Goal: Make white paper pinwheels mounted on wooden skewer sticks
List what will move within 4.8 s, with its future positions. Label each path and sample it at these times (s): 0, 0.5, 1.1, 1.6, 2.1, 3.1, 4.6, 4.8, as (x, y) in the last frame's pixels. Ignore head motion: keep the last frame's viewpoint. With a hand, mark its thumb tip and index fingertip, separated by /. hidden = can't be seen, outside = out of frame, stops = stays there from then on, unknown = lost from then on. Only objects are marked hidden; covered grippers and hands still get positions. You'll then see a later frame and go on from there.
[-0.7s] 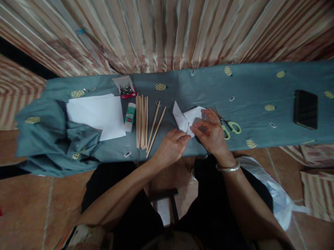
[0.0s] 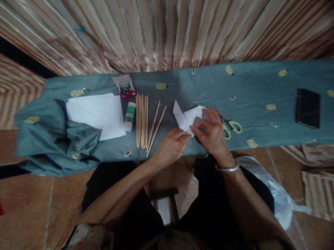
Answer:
left hand: (187, 141)/(191, 138) (186, 141)/(191, 139) (186, 141)/(190, 138) (186, 142)/(191, 139) (185, 141)/(191, 139) (185, 141)/(192, 131) (189, 143)/(188, 141) (187, 143)/(186, 142)
right hand: (191, 126)/(194, 129) (191, 127)/(194, 128) (192, 128)/(188, 125) (190, 130)/(182, 124) (195, 131)/(186, 125) (206, 118)/(204, 104) (218, 127)/(210, 120) (214, 132)/(203, 129)

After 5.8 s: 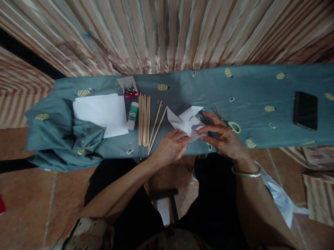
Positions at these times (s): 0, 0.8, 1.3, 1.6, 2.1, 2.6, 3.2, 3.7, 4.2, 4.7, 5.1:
left hand: (186, 144)/(190, 142) (186, 144)/(190, 139) (188, 141)/(192, 139) (187, 142)/(193, 139) (187, 141)/(192, 139) (187, 141)/(193, 140) (187, 142)/(193, 140) (187, 141)/(192, 140) (186, 139)/(192, 135) (177, 130)/(177, 117) (174, 124)/(173, 119)
right hand: (200, 136)/(197, 134) (198, 134)/(198, 135) (196, 132)/(196, 133) (197, 131)/(197, 131) (198, 131)/(196, 131) (198, 135)/(191, 128) (196, 135)/(191, 129) (196, 136)/(189, 127) (193, 141)/(188, 129) (193, 135)/(188, 129) (193, 131)/(189, 127)

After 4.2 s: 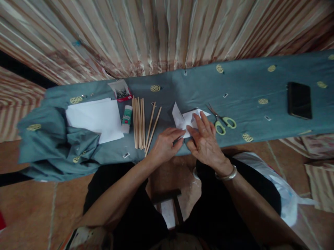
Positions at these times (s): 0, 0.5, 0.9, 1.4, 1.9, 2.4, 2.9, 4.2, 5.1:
white paper pinwheel: (187, 124) (186, 123) (185, 122) (181, 130) (179, 128) (177, 129) (174, 129) (174, 130) (182, 134)
left hand: (182, 138)/(188, 134) (173, 130)/(171, 117) (169, 125)/(168, 119) (170, 124)/(179, 122) (173, 127)/(175, 127) (171, 136)/(176, 127) (176, 137)/(172, 127) (175, 134)/(172, 127) (183, 138)/(180, 130)
right hand: (190, 140)/(184, 128) (190, 133)/(184, 128) (189, 130)/(185, 127) (190, 136)/(183, 134) (181, 144)/(180, 131) (173, 153)/(177, 130) (172, 155)/(174, 133) (176, 157)/(174, 135) (181, 138)/(187, 129)

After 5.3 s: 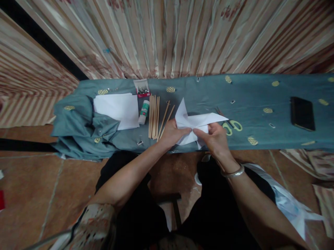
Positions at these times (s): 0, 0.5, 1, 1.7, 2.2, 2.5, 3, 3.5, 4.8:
white paper pinwheel: (192, 128) (192, 127) (192, 126) (191, 127) (190, 127) (190, 126) (187, 120) (175, 114) (92, 92)
left hand: (193, 130)/(191, 123) (193, 130)/(190, 124) (194, 128)/(189, 123) (192, 130)/(188, 124) (191, 129)/(188, 124) (190, 128)/(187, 123) (188, 123)/(183, 118) (175, 116)/(171, 111) (93, 91)/(93, 91)
right hand: (192, 130)/(196, 123) (192, 129)/(195, 123) (191, 129)/(194, 121) (190, 128)/(193, 121) (189, 128)/(192, 121) (189, 127)/(192, 121) (203, 118)/(201, 117) (199, 119)/(199, 118) (147, 92)/(147, 91)

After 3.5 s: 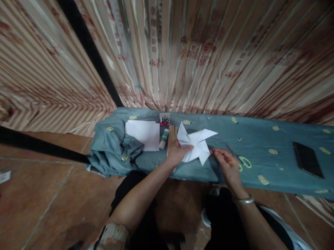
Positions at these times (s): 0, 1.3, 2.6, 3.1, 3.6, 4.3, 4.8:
white paper pinwheel: (195, 144) (139, 122) (169, 129) (190, 134) (196, 137) (201, 141) (212, 151)
small metal thumbtack: hidden hidden (206, 152) (216, 151) (209, 153) (220, 157) (217, 154)
left hand: (195, 147)/(191, 141) (141, 122)/(137, 121) (173, 132)/(169, 130) (193, 135)/(188, 134) (198, 138)/(193, 134) (203, 142)/(198, 138) (212, 152)/(209, 148)
right hand: (214, 151)/(213, 151) (169, 122)/(168, 121) (207, 152)/(206, 154) (217, 152)/(213, 150) (210, 153)/(209, 155) (220, 157)/(218, 158) (218, 156)/(218, 156)

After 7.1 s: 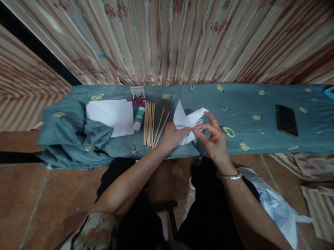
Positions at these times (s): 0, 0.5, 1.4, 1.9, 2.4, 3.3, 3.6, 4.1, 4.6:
left hand: (193, 129)/(190, 125) (193, 129)/(190, 125) (193, 130)/(191, 126) (195, 131)/(192, 128) (195, 132)/(191, 128) (193, 133)/(190, 129) (192, 133)/(188, 130) (188, 133)/(185, 132) (186, 132)/(183, 132)
right hand: (194, 130)/(195, 132) (194, 131)/(194, 132) (194, 131)/(194, 132) (194, 131)/(195, 132) (193, 131)/(202, 117) (193, 133)/(199, 120) (191, 133)/(197, 122) (189, 132)/(195, 123) (187, 132)/(193, 124)

